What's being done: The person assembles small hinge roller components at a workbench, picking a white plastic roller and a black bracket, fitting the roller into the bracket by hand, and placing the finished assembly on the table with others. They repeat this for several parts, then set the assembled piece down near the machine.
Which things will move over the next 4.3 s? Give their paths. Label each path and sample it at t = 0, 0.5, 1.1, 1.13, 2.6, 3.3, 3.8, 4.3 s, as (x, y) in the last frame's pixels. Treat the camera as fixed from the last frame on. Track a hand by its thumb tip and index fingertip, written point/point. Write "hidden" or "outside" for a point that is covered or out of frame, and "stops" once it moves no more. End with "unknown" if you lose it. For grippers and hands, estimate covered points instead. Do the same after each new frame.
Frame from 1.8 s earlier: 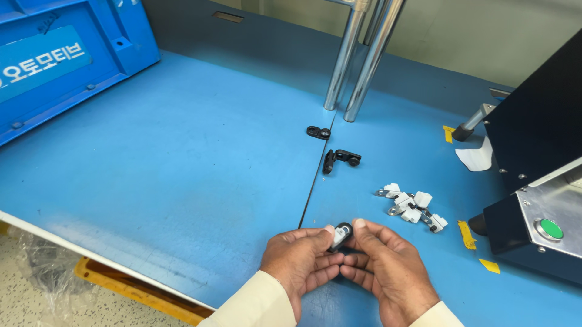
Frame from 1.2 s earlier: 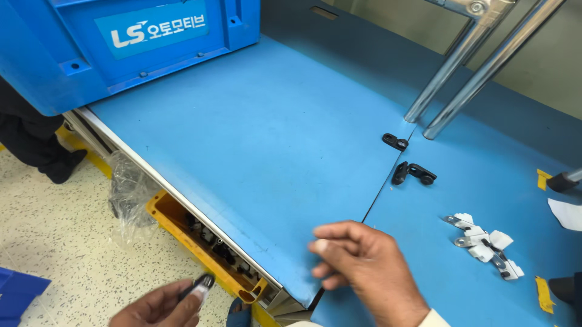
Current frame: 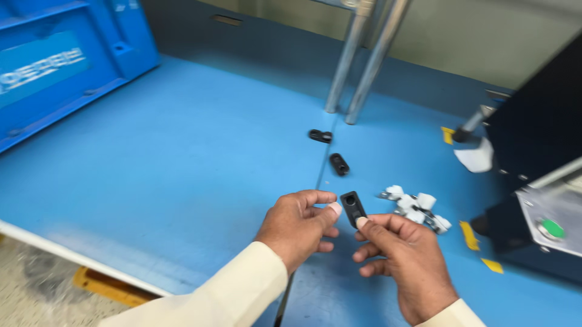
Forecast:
black oval bracket: (353, 208) (352, 246) (350, 268) (350, 268) (363, 266) (382, 278) (383, 276) (381, 268)
white roller with metal tab: (414, 216) (414, 218) (378, 232) (378, 232) (403, 252) (382, 265) stops
left hand: (340, 204)/(337, 197) (346, 239)/(343, 233) (342, 256)/(340, 251) (342, 257)/(338, 251) (351, 253)/(346, 255) (363, 257)/(362, 266) (363, 253)/(363, 263) (374, 280)/(373, 258)
right hand: (366, 221)/(361, 230) (412, 225)/(410, 224) (401, 231)/(396, 220) (404, 233)/(399, 221) (399, 257)/(413, 243) (378, 271)/(392, 258) (373, 270)/(377, 254) (376, 261)/(383, 258)

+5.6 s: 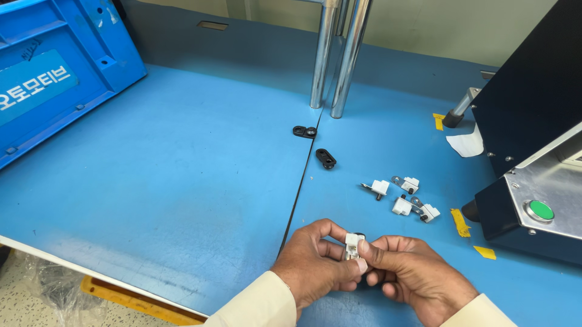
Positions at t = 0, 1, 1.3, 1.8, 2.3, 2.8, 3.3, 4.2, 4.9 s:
black oval bracket: (358, 249) (339, 249) (343, 249) (341, 260) (346, 261) (341, 254) (340, 246) (346, 265) (351, 257)
left hand: (362, 264)/(355, 246) (348, 260)/(338, 231) (354, 264)/(343, 243) (333, 256)/(330, 237) (332, 262)/(330, 258) (331, 251)/(329, 250) (329, 243)/(332, 227) (333, 247)/(336, 252) (339, 245)/(337, 252)
right hand: (362, 242)/(367, 260) (356, 243)/(357, 248) (351, 246)/(356, 248) (350, 252)/(361, 245) (353, 255)/(353, 238) (343, 245)/(350, 230) (347, 249)/(346, 226) (354, 257)/(349, 243) (361, 250)/(371, 239)

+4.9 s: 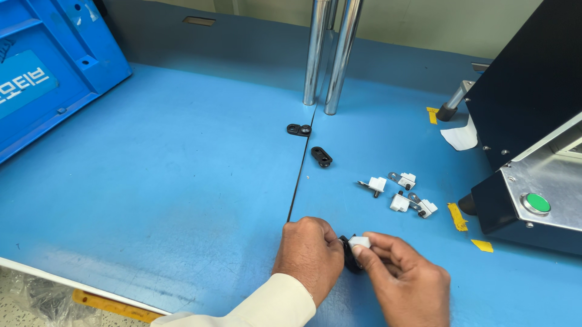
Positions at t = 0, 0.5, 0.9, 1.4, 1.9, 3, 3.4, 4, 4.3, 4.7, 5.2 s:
black oval bracket: (349, 255) (344, 252) (342, 248) (341, 246) (342, 239) (344, 243) (340, 236) (344, 246) (342, 243) (339, 236) (352, 243)
white roller with metal tab: (359, 243) (348, 247) (345, 248) (351, 239) (350, 234) (349, 233) (348, 230) (349, 234) (345, 234) (339, 230) (350, 237)
left hand: (337, 244)/(335, 251) (332, 247)/(334, 250) (332, 243)/(332, 246) (335, 248)/(338, 231) (347, 254)/(332, 240) (331, 241)/(333, 243) (332, 240)/(330, 241) (337, 258)/(337, 257) (338, 259)/(341, 262) (341, 246)/(334, 244) (353, 256)/(350, 230)
right hand: (359, 247)/(369, 236) (347, 256)/(355, 233) (345, 255)/(343, 238) (346, 238)/(357, 228) (348, 230)/(353, 233) (343, 232)/(354, 233) (343, 235)/(353, 229) (350, 230)/(352, 231) (345, 228)/(352, 234) (353, 231)/(353, 235) (361, 243)/(362, 252)

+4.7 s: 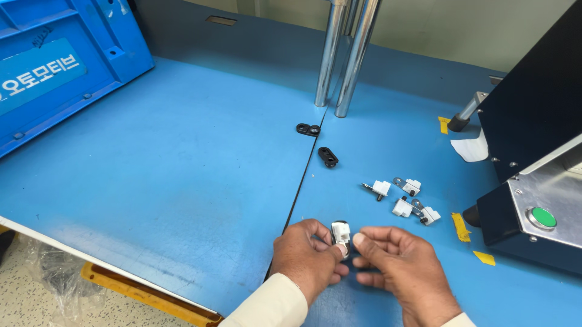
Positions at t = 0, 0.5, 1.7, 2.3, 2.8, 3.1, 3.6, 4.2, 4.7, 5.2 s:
black oval bracket: (340, 238) (353, 246) (341, 246) (341, 253) (339, 244) (337, 241) (337, 245) (333, 229) (350, 237) (345, 223)
white roller with metal tab: (341, 233) (352, 240) (347, 239) (350, 240) (348, 242) (346, 240) (341, 243) (336, 224) (353, 230) (346, 218)
left hand: (342, 248)/(335, 246) (352, 259)/(352, 233) (335, 251)/(329, 245) (336, 241)/(338, 248) (331, 244)/(323, 253) (328, 240)/(326, 248) (333, 254)/(329, 258) (337, 240)/(336, 213) (351, 246)/(351, 215) (352, 230)/(343, 207)
right hand: (355, 234)/(355, 238) (363, 247)/(363, 257) (341, 240)/(346, 248) (344, 239)/(349, 242) (342, 243)/(350, 237) (340, 242)/(348, 234) (343, 233)/(343, 242) (350, 232)/(347, 242) (367, 234)/(358, 241) (363, 239)/(353, 242)

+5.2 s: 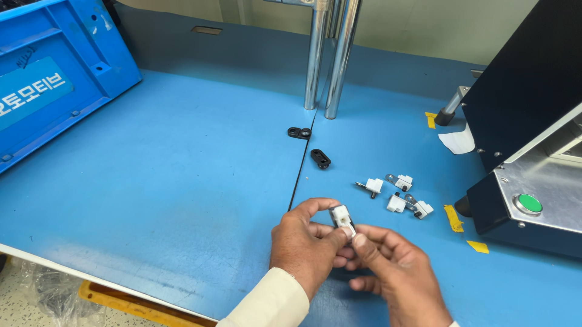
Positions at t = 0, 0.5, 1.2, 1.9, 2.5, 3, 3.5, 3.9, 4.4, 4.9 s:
black oval bracket: (341, 223) (345, 230) (363, 238) (349, 237) (351, 246) (355, 245) (348, 236) (351, 237) (357, 232) (356, 233)
white roller with metal tab: (342, 217) (347, 226) (362, 235) (346, 240) (350, 248) (350, 250) (343, 238) (349, 242) (363, 230) (356, 235)
left hand: (348, 228)/(338, 207) (353, 241)/(349, 216) (359, 229)/(352, 236) (360, 244)/(340, 232) (363, 258)/(353, 246) (359, 261)/(348, 247) (356, 244)/(342, 236) (362, 245)/(346, 235) (370, 229)/(357, 242) (375, 241)/(353, 229)
right hand: (360, 237)/(351, 241) (360, 234)/(352, 245) (368, 237)/(365, 242) (374, 240)/(373, 243) (371, 237)/(366, 247) (371, 233)/(371, 240) (392, 226)/(383, 236) (371, 234)/(364, 241) (373, 228)/(365, 240) (374, 224)/(371, 222)

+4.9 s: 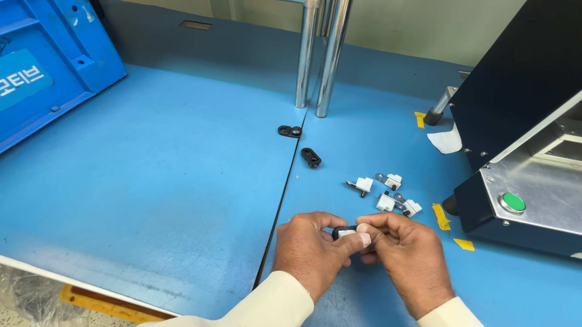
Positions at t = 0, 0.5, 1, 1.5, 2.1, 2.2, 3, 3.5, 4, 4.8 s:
black oval bracket: (346, 232) (354, 232) (354, 234) (346, 233) (314, 232) (262, 219) hidden hidden hidden hidden
black oval bracket: (311, 158) (311, 158) (311, 158) (311, 158) (311, 158) (311, 158) (325, 153) (320, 229) (325, 243) (325, 257)
white roller with metal tab: (346, 234) (348, 230) (351, 226) (346, 238) (314, 236) (260, 225) hidden hidden hidden hidden
white roller with metal tab: (363, 184) (363, 184) (363, 184) (363, 184) (363, 184) (363, 184) (363, 184) (363, 184) (363, 192) (376, 216)
left hand: (364, 240)/(343, 228) (353, 223)/(343, 234) (338, 227)/(343, 228) (348, 235)/(338, 235) (309, 231)/(304, 231) (254, 230)/(248, 217) outside (322, 229)/(321, 233) (322, 247)/(317, 241) (322, 244)/(317, 250)
right hand: (363, 223)/(360, 221) (369, 219)/(359, 224) (369, 222)/(361, 229) (358, 235)/(355, 228) (324, 235)/(323, 220) (299, 231)/(292, 212) (319, 160)/(327, 138) (339, 236)/(326, 182) (365, 194)/(370, 182) (368, 221)/(378, 203)

